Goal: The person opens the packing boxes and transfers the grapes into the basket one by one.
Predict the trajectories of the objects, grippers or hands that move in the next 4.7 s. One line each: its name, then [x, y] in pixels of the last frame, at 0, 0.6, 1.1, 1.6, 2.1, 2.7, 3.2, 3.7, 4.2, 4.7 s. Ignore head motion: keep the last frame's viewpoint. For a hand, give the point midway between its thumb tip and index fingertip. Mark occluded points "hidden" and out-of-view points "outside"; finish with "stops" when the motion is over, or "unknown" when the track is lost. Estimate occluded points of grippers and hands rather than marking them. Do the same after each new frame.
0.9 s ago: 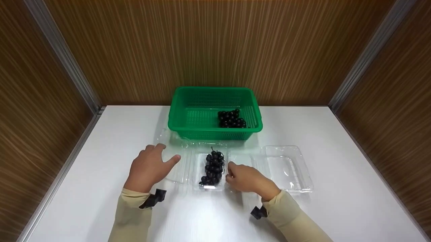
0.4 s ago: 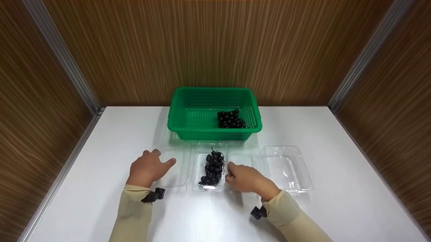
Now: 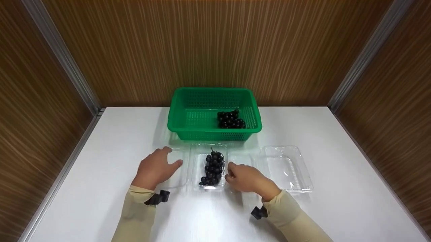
left hand: [180, 155] [195, 162] [197, 162] [199, 167] [201, 168] stops
right hand: [233, 175] [232, 168] [225, 167] [222, 169] [220, 171] stops

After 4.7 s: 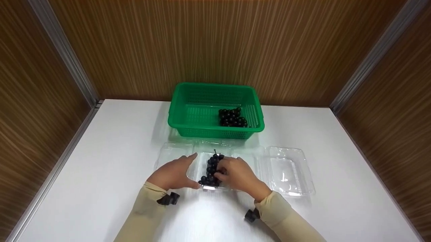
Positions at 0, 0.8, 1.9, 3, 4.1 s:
right hand: [221, 172] [220, 171] [220, 166] [221, 158] [219, 158]

